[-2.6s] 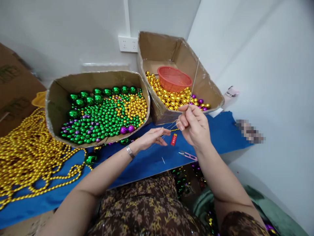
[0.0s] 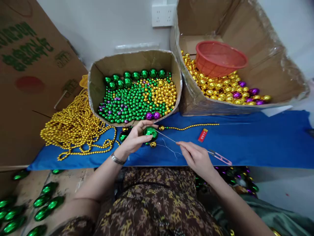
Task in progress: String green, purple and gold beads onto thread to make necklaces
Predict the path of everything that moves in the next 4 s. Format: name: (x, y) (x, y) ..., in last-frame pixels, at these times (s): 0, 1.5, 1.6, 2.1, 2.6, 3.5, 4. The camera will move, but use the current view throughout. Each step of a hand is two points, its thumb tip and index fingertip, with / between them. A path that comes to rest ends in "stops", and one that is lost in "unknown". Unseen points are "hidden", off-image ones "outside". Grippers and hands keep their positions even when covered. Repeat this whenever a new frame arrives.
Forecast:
long beading needle: (168, 138) (169, 147) (170, 149) (163, 134) (168, 133) (168, 127) (167, 128)
large green bead: (151, 134) (158, 140) (162, 142) (172, 141) (177, 139) (176, 136) (176, 137)
left hand: (153, 137)/(153, 123) (161, 146)/(157, 129) (162, 149)/(160, 130) (161, 115)/(162, 116) (154, 110)/(156, 111) (159, 117)/(161, 115) (161, 121)/(159, 118)
right hand: (181, 148)/(175, 144) (175, 151)/(170, 148) (175, 151)/(170, 149) (181, 149)/(176, 148) (186, 147)/(180, 146) stops

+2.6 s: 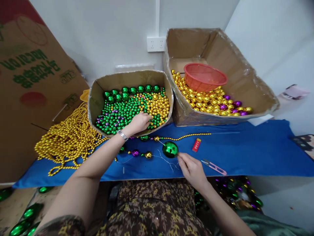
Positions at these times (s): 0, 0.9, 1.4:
left hand: (149, 122)/(151, 122) (153, 128)/(155, 126) (155, 132)/(153, 129)

